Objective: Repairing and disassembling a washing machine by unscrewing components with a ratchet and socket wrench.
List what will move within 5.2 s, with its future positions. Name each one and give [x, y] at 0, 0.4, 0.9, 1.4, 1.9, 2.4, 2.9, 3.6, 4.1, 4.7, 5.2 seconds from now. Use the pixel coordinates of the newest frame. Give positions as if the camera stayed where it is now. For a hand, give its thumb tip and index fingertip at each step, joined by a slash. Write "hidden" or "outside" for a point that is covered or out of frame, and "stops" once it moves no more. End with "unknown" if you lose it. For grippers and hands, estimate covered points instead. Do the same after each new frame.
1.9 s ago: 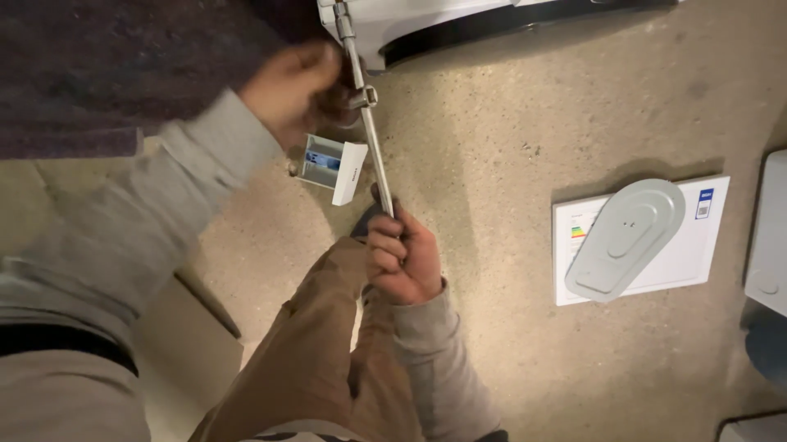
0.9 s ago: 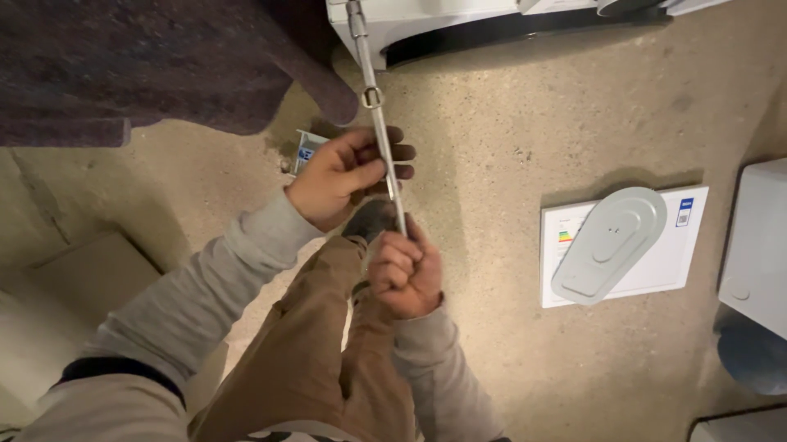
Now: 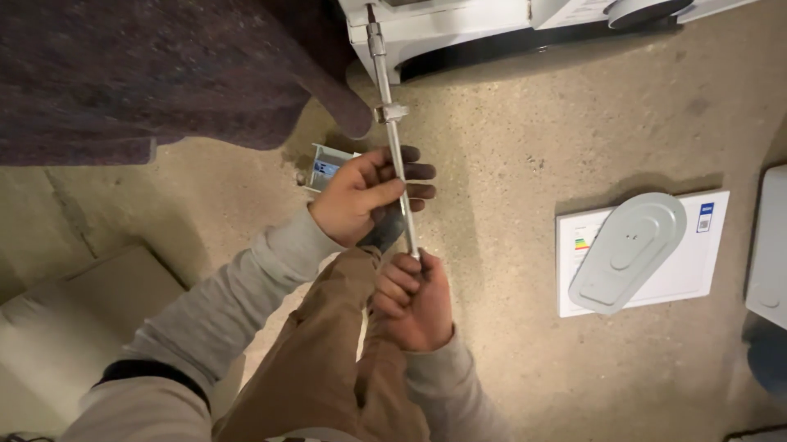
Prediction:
left hand: [402, 182]/[415, 156] [410, 189]/[402, 159] [395, 181]/[410, 155] [402, 179]/[417, 153] [390, 175]/[401, 152] [410, 180]/[397, 154] [392, 176]/[391, 156] [394, 166]/[402, 145] [396, 155]/[405, 136] [394, 159]/[404, 135] [386, 159]/[396, 137]
right hand: [428, 250]/[408, 267] [406, 253]/[400, 241] [423, 228]/[411, 227] [407, 235]/[412, 209] [401, 241]/[411, 213] [416, 247]/[396, 243] [403, 248]/[392, 235] [413, 229]/[405, 236] [410, 227]/[389, 238] [413, 215]/[388, 224] [410, 218]/[390, 222]

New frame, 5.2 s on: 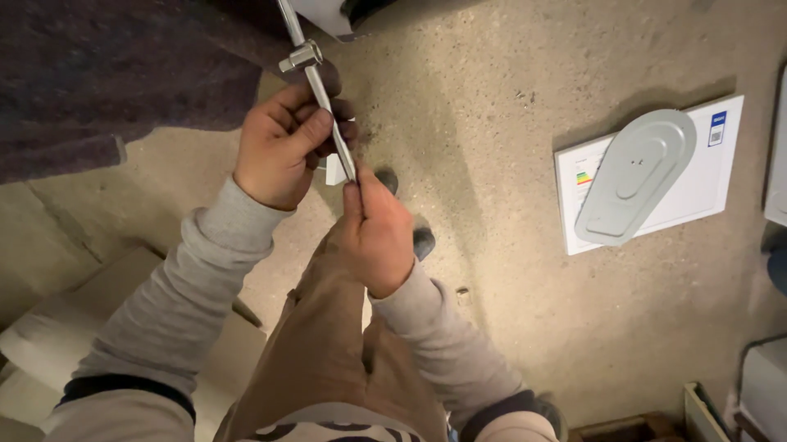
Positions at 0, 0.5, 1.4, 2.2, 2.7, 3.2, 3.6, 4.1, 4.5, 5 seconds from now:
chrome sliding T-bar socket wrench: [318, 88] [316, 88] [318, 84] [314, 83] [314, 90] [306, 89] [301, 96] [297, 93] [304, 117] [298, 125]
left hand: [326, 115]/[333, 87] [324, 118]/[331, 94] [332, 118]/[331, 100] [324, 114]/[334, 86] [322, 117]/[335, 90] [318, 119]/[330, 94] [308, 128]/[319, 99] [310, 123]/[317, 97] [320, 139]/[327, 126] [311, 141]/[304, 136]
right hand: [366, 179]/[347, 187] [355, 197]/[346, 184] [374, 179]/[344, 187] [368, 176]/[340, 182] [361, 188]/[342, 173] [352, 196]/[340, 176] [367, 189]/[339, 191] [344, 183]/[320, 190] [337, 200]/[325, 216] [322, 168]/[314, 195]

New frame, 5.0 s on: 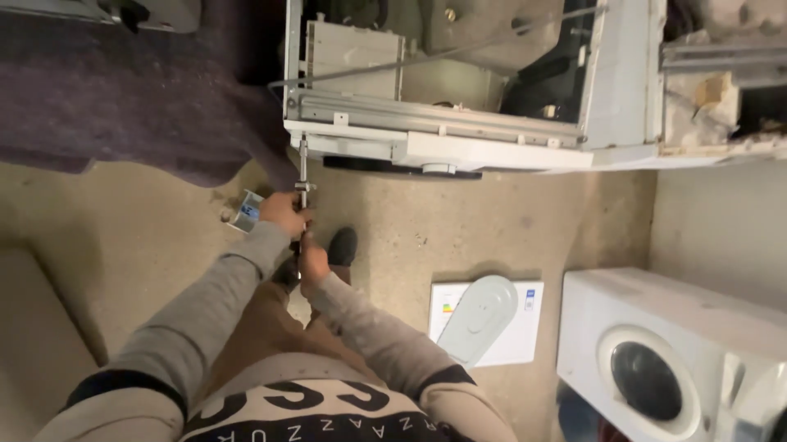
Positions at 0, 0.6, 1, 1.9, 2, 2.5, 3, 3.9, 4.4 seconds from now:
chrome sliding T-bar socket wrench: [304, 203] [303, 214] [404, 300] [532, 292] [532, 291] [520, 321] [516, 335] [501, 365] [483, 368]
left hand: [312, 214]/[306, 210] [313, 225]/[305, 215] [335, 251]/[344, 229] [324, 71]/[321, 51] [322, 73]/[321, 56] [331, 109]/[329, 60] [346, 101]/[328, 76] [307, 117]/[315, 103] [303, 125]/[299, 105]
right hand: [305, 232]/[291, 247] [314, 235]/[299, 256] [408, 316]/[414, 328] [526, 313]/[523, 336] [527, 312]/[524, 339] [508, 344]/[506, 366] [509, 353]/[508, 365] [489, 383]/[481, 398] [474, 393]/[465, 417]

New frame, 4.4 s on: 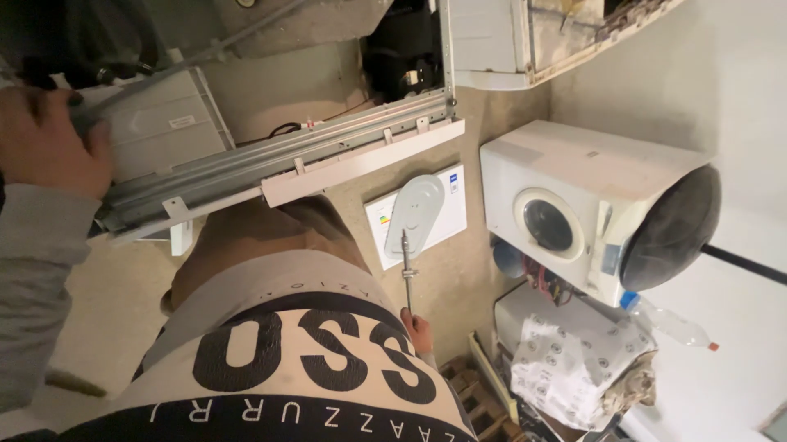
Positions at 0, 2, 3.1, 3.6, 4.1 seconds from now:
chrome sliding T-bar socket wrench: [408, 285] [384, 296] [388, 308] [378, 318] [370, 325]
left hand: [87, 145]/[62, 121] [301, 125]/[309, 94] [333, 223]/[320, 209] [332, 150]/[333, 145] [342, 136]/[334, 135]
right hand: [406, 309]/[404, 328] [357, 316]/[363, 329] [384, 327]/[379, 336] unknown

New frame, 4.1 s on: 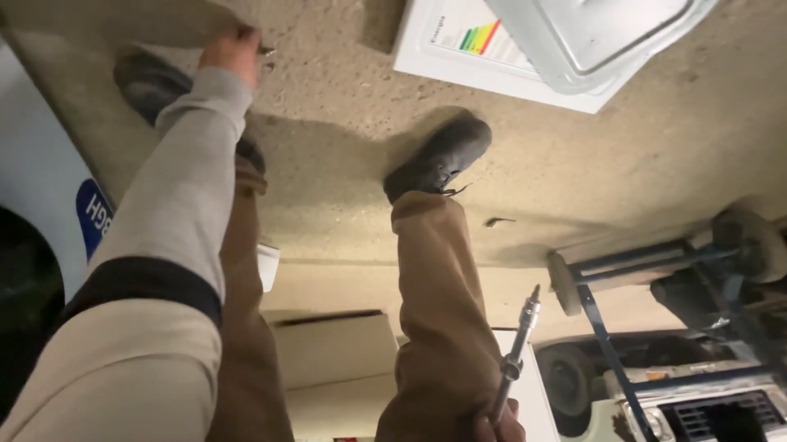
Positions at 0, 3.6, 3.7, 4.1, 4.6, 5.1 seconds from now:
chrome sliding T-bar socket wrench: [512, 368] hidden hidden hidden [505, 357] [505, 326]
small metal screw: hidden hidden hidden hidden [416, 290] [465, 368]

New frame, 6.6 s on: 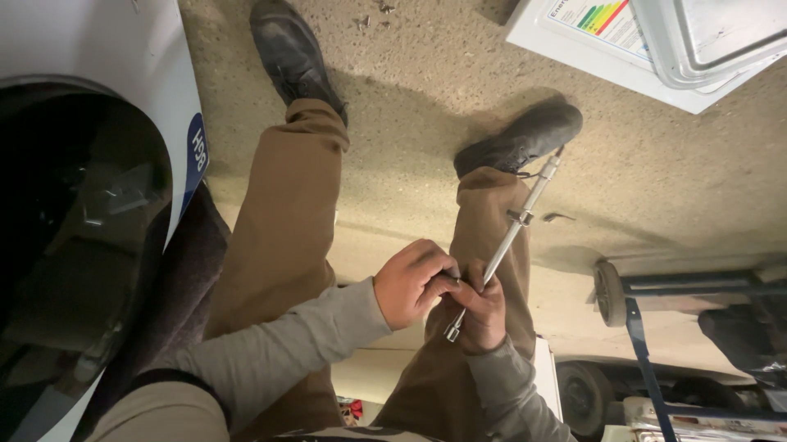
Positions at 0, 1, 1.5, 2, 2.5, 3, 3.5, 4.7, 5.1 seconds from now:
chrome sliding T-bar socket wrench: [507, 242] [593, 343] hidden hidden hidden outside outside hidden outside
small metal screw: [456, 280] [424, 379] outside hidden outside outside outside outside hidden
left hand: [455, 286]/[451, 271] [412, 376]/[425, 365] outside unknown
right hand: [455, 286]/[480, 291] [477, 409]/[501, 404] outside unknown

